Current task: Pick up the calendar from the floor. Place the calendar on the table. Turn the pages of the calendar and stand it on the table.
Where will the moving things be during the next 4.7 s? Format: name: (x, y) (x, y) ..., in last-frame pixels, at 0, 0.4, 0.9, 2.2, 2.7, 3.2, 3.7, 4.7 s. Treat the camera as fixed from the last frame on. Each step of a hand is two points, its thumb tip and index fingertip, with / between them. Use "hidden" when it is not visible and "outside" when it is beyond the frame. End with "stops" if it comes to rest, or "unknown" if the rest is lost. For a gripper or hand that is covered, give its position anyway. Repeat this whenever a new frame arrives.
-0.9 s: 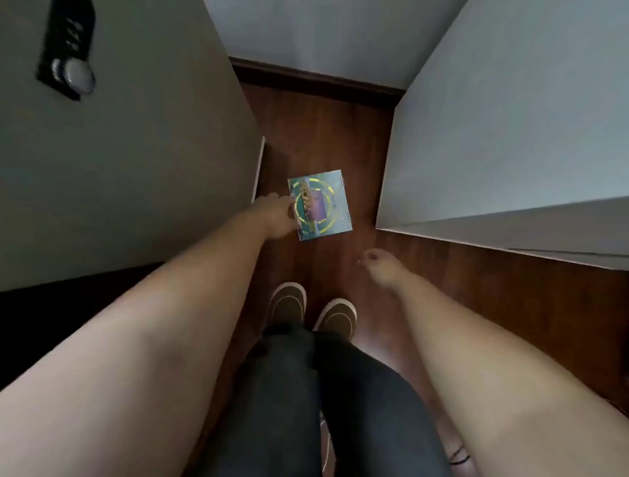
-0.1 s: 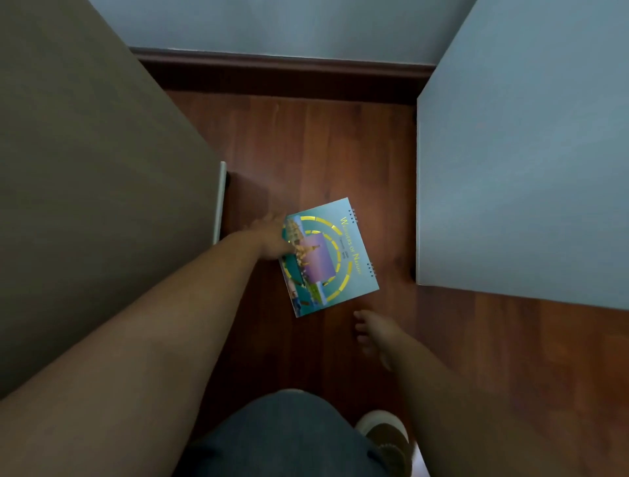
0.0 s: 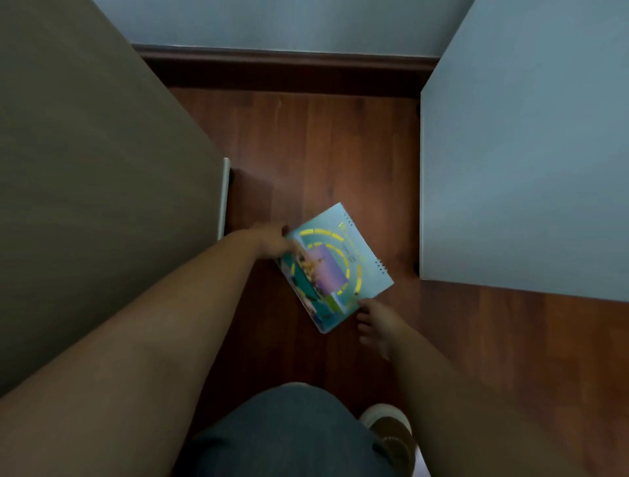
spiral-bound desk calendar: (332, 268) (320, 277) (469, 259) hidden hidden hidden hidden hidden
left hand: (300, 253)/(291, 241) (288, 277)/(291, 271) (313, 348)/(296, 277) unknown
right hand: (356, 303)/(354, 308) (362, 297)/(357, 296) outside unknown

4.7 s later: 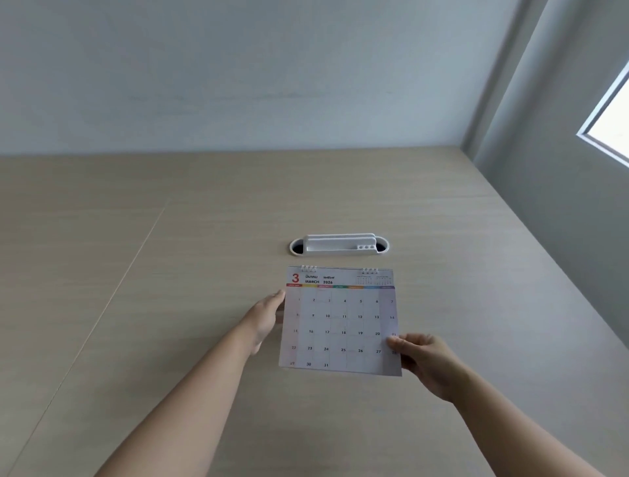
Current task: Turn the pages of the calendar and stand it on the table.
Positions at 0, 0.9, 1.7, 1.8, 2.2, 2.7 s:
spiral-bound desk calendar: (340, 319) (342, 302) (345, 308) (345, 309) (342, 280) (340, 259)
left hand: (286, 292)/(300, 296) (288, 286)/(292, 286) (297, 285)/(299, 289) (297, 279)/(299, 284) (295, 245)/(291, 261) (302, 228)/(300, 244)
right hand: (386, 342)/(383, 350) (390, 270)/(382, 270) (395, 285)/(393, 283) (393, 282)/(391, 282) (386, 245)/(384, 251) (383, 228)/(379, 232)

